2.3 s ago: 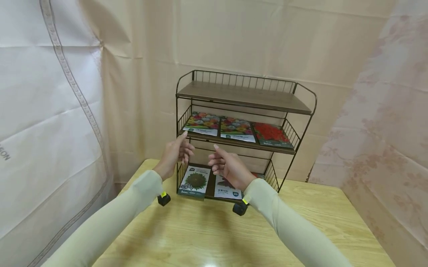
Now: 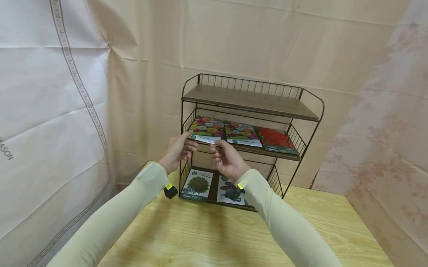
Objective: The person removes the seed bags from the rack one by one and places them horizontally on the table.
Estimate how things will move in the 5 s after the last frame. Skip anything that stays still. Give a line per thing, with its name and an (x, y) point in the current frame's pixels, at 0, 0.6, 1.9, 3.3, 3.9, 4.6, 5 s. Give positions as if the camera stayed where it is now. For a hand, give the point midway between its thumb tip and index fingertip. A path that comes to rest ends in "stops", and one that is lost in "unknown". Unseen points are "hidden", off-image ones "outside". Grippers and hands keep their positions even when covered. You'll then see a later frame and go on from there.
multicolored flower seed bag: (207, 130) (206, 133) (202, 146) (192, 169) (186, 179) (176, 190) (171, 196)
left hand: (196, 139) (193, 142) (182, 165) (167, 192) (159, 203) (150, 212) (145, 217)
right hand: (214, 143) (214, 148) (212, 172) (201, 201) (194, 213) (184, 222) (178, 227)

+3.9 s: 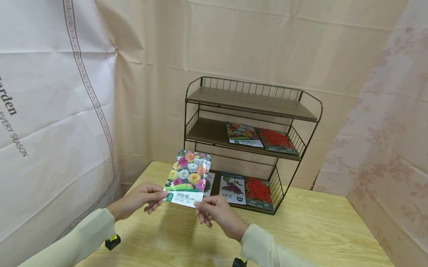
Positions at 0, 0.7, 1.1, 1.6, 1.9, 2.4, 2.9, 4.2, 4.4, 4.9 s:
multicolored flower seed bag: (189, 177) (179, 188) (174, 193) (168, 200) (165, 205) (162, 212) (159, 220) (158, 226) stops
left hand: (163, 200) (154, 209) (150, 214) (143, 221) (140, 225) (137, 231) (135, 239) (132, 247) (134, 241) (151, 215)
right hand: (196, 209) (187, 218) (181, 224) (173, 231) (170, 235) (166, 241) (164, 248) (162, 257) (164, 250) (175, 222)

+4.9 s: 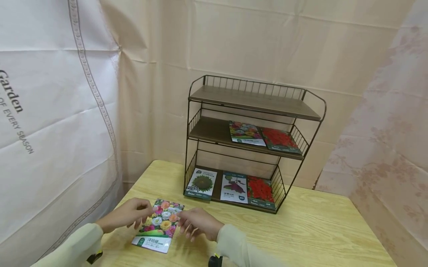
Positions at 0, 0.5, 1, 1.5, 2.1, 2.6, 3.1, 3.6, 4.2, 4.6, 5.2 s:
left hand: (154, 213) (168, 199) (180, 189) (192, 180) (205, 170) (216, 163) (227, 155) (234, 152) stops
right hand: (178, 220) (192, 202) (202, 189) (214, 179) (226, 168) (239, 159) (251, 151) (256, 150) (256, 149) (256, 150) (256, 153)

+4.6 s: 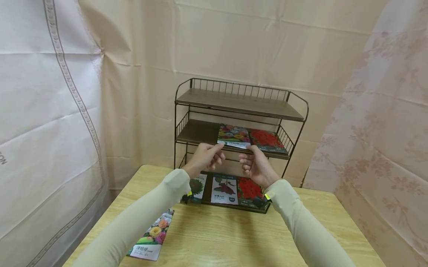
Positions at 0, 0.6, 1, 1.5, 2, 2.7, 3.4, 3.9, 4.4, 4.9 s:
multicolored flower seed bag: (234, 136) (232, 137) (229, 138) (228, 140) (224, 143) (216, 151) (206, 162) (199, 173) (195, 183) (193, 197)
left hand: (224, 151) (222, 150) (218, 153) (216, 158) (210, 164) (199, 175) (187, 190) (179, 200) (174, 211) (171, 223)
right hand: (244, 151) (244, 154) (242, 157) (241, 161) (238, 167) (231, 178) (222, 192) (216, 202) (210, 212) (205, 225)

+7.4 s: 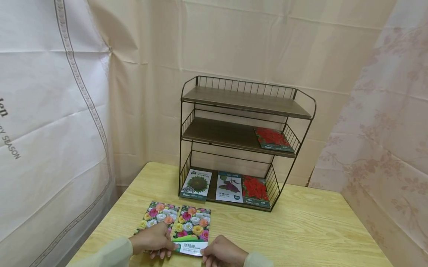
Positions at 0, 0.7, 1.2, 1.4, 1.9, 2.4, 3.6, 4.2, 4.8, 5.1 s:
left hand: (175, 250) (173, 252) (171, 254) (172, 254) (182, 234) (195, 213) (227, 180) (242, 172) (255, 164) (262, 161)
right hand: (202, 257) (201, 259) (201, 260) (202, 260) (208, 241) (216, 217) (248, 177) (265, 164) (283, 155) (287, 154)

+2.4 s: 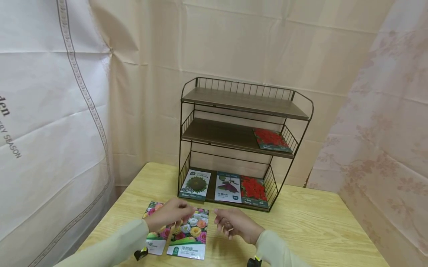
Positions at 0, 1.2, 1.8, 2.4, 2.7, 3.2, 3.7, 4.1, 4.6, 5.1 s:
left hand: (194, 213) (227, 180) (241, 172) (254, 164) (260, 161) (264, 159) (263, 157) stops
right hand: (215, 217) (247, 177) (264, 164) (281, 156) (285, 154) (285, 156) (285, 156) (286, 155) (285, 156) (287, 160)

